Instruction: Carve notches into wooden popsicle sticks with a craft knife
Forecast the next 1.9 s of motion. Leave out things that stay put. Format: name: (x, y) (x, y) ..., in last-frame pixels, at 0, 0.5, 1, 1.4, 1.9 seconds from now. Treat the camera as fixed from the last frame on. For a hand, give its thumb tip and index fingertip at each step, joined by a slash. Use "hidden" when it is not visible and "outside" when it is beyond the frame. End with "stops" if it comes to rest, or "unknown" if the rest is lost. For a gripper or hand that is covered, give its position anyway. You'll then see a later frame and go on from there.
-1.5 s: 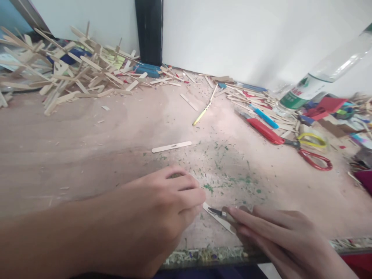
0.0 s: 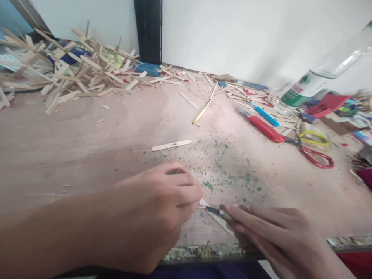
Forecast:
craft knife with dark blade: (225, 215) (223, 215) (236, 222) (235, 216) (232, 215)
left hand: (186, 223)/(193, 225) (181, 218)/(197, 221) (188, 211)/(193, 220) (188, 237)/(193, 252) (194, 241)/(189, 252)
right hand: (245, 224)/(218, 209) (240, 220)/(216, 207) (251, 226)/(226, 213) (250, 221)/(227, 207) (248, 221)/(228, 214)

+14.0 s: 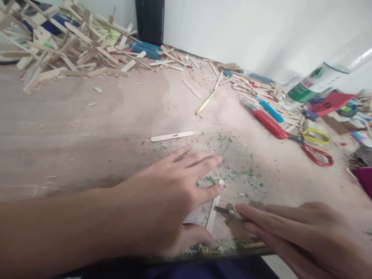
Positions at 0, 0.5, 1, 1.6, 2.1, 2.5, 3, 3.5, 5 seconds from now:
craft knife with dark blade: (235, 215) (238, 214) (235, 211) (234, 213) (245, 219) (244, 210) (237, 206) (232, 205) (237, 203)
wooden popsicle stick: (214, 209) (215, 208) (215, 208) (214, 208) (214, 216) (225, 203) (220, 202) (218, 202) (220, 204)
left hand: (216, 237)/(220, 189) (217, 240)/(220, 189) (215, 240)/(222, 188) (215, 240)/(221, 189) (205, 197)/(215, 198) (209, 197)/(203, 201) (205, 198)/(198, 204) (203, 198)/(195, 205) (200, 194)/(200, 205)
right hand: (253, 223)/(225, 208) (270, 229)/(237, 204) (272, 221)/(235, 214) (253, 223)/(231, 206) (261, 226)/(241, 212) (257, 216)/(240, 210) (255, 218)/(232, 203) (247, 219)/(231, 206) (247, 214)/(231, 200)

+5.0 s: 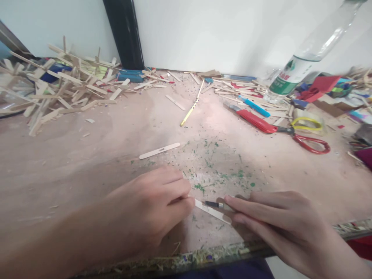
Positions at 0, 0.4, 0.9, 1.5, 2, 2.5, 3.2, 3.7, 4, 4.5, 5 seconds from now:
craft knife with dark blade: (224, 206) (221, 209) (219, 209) (229, 221) (228, 204) (231, 216) (229, 217) (227, 216) (225, 217) stops
wooden popsicle stick: (208, 209) (206, 208) (204, 208) (206, 207) (208, 217) (210, 214) (208, 216) (210, 214) (210, 214) (209, 214) (207, 214)
left hand: (185, 202)/(190, 213) (183, 201)/(190, 214) (180, 197)/(185, 214) (179, 206)/(192, 209) (196, 219)/(201, 222) (193, 211)/(195, 216) (179, 213)/(194, 221) (183, 211)/(192, 217) (183, 211)/(189, 223) (178, 211)/(187, 227) (171, 209)/(187, 228)
right hand: (235, 216)/(218, 204) (235, 218)/(216, 205) (231, 218)/(214, 205) (237, 225)/(223, 225) (241, 208)/(222, 202) (252, 221)/(222, 203) (256, 227)/(229, 216) (262, 228)/(230, 218) (257, 230)/(229, 217) (245, 221)/(222, 216) (245, 223)/(221, 219)

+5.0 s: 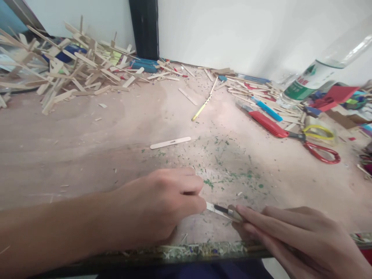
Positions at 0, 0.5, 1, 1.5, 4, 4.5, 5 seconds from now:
craft knife with dark blade: (234, 214) (232, 213) (232, 214) (235, 218) hidden hidden (240, 210)
wooden popsicle stick: (216, 210) (215, 210) (215, 210) (215, 209) hidden hidden (219, 200)
left hand: (180, 202)/(196, 222) (180, 203)/(195, 220) (180, 204)/(191, 220) (182, 208)/(187, 220) unknown
right hand: (256, 223)/(232, 217) (255, 226)/(230, 215) (251, 220)/(229, 210) (250, 221)/(223, 213) unknown

